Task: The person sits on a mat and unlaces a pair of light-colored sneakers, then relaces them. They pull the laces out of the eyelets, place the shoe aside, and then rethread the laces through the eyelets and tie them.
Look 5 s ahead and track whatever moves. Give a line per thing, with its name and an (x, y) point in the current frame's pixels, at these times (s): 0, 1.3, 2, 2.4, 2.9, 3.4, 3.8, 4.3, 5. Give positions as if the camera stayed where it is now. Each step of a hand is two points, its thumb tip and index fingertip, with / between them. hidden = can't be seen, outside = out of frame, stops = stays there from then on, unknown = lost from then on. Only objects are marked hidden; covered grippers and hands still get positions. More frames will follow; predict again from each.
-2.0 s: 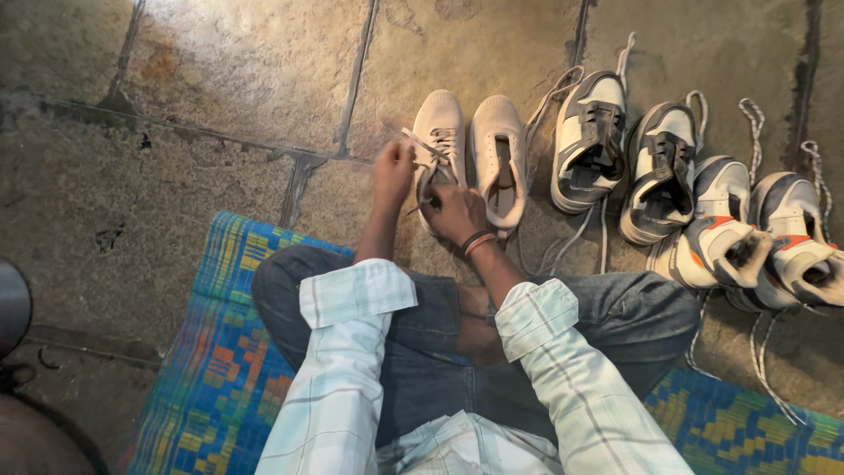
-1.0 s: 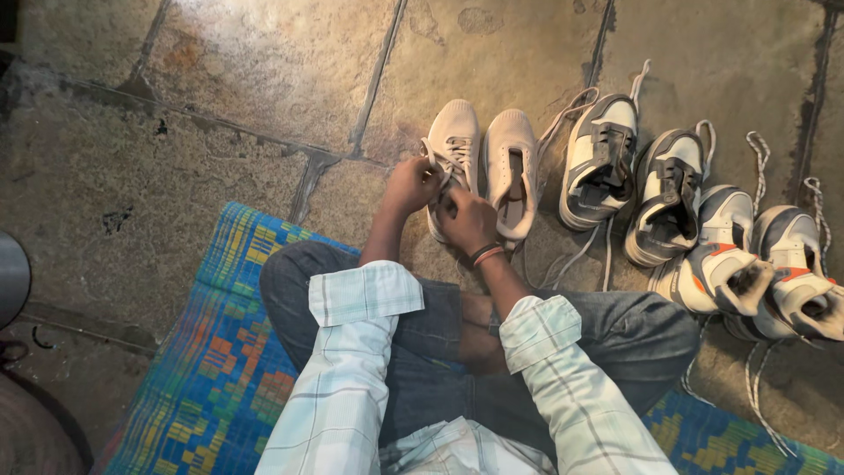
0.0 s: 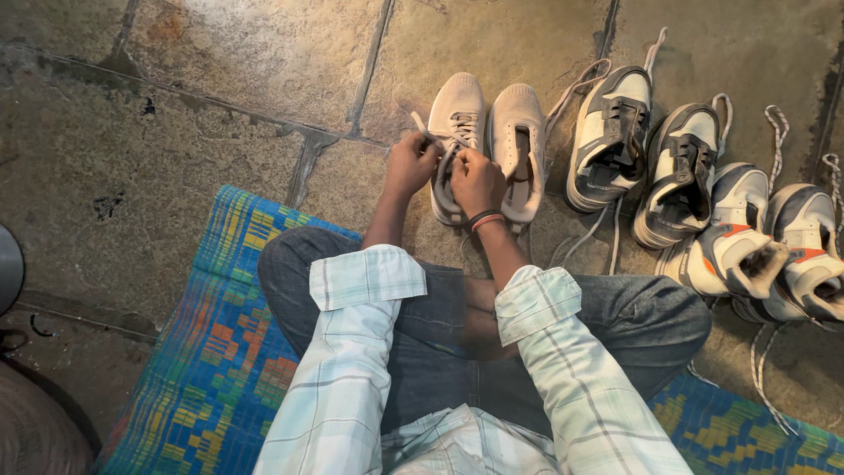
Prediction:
beige knit sneaker: (456, 142) (457, 139) (460, 139) (458, 138) (448, 133) stops
right hand: (454, 159)/(457, 159) (446, 149)/(448, 154) (449, 146)/(449, 153) (448, 143)/(448, 151) (448, 152)/(449, 147) (446, 147)/(455, 149) (445, 147)/(450, 148) (444, 146)/(449, 147) (442, 142)/(444, 137)

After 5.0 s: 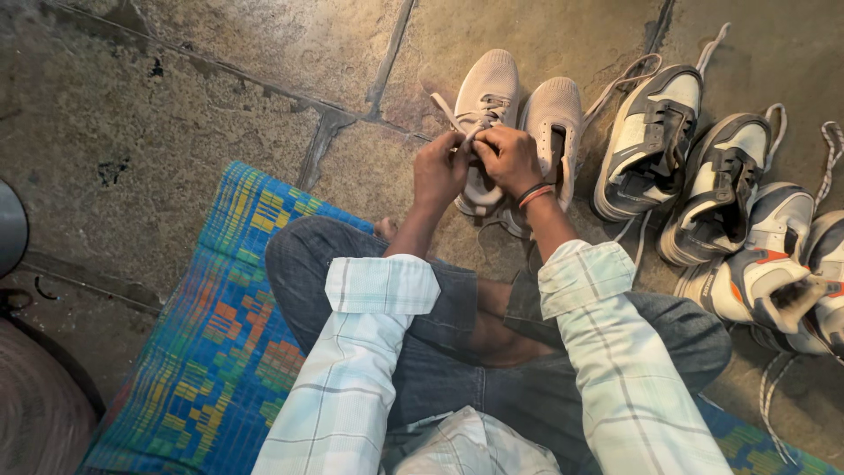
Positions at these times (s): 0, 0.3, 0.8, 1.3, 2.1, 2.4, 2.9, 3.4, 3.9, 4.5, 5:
beige knit sneaker: (484, 127) (485, 128) (485, 125) (486, 142) (479, 162) (481, 163) (478, 162) (480, 160) (478, 165) stops
beige shoelace: (470, 129) (468, 127) (468, 118) (457, 130) (484, 153) (484, 152) (492, 211) (488, 224) stops
left hand: (467, 143)/(464, 138) (467, 147)/(466, 142) (473, 134)/(470, 131) (414, 109)/(412, 105) (488, 169)/(481, 178) (498, 199)/(511, 208) (477, 159)/(481, 145) (484, 163)/(492, 158) (489, 165)/(494, 162) (496, 165)/(487, 165) (500, 152)/(496, 143)
right hand: (475, 142)/(477, 136) (477, 140)/(483, 129) (482, 142)/(476, 125) (484, 160)/(478, 144) (497, 185)/(505, 167) (492, 199)/(496, 168) (503, 290)/(513, 291) (506, 364)/(496, 355) (498, 199)/(509, 190) stops

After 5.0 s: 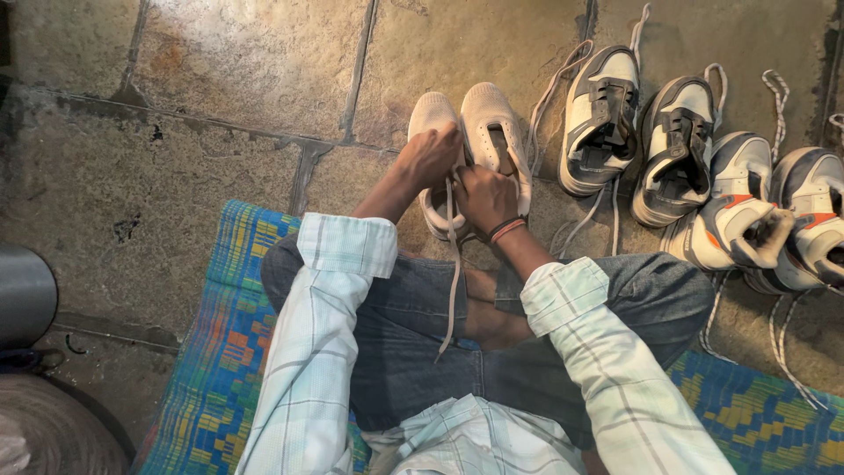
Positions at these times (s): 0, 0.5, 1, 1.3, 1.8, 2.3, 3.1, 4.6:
beige shoelace: (451, 218) (449, 214) (448, 213) (449, 212) (447, 206) (445, 187) (438, 183) (433, 133)
left hand: (454, 147)/(449, 140) (446, 169)/(443, 166) (450, 159)/(453, 143) (441, 168)/(448, 156) (447, 166)/(448, 163) (437, 152)/(454, 142) (438, 158)/(445, 165) (435, 162)/(440, 153)
right hand: (455, 183)/(460, 175) (458, 188)/(456, 175) (456, 186)/(457, 179) (456, 186)/(455, 174) (453, 185)/(458, 179) (456, 185)/(455, 172) (453, 187)/(455, 181) (457, 161)/(446, 149)

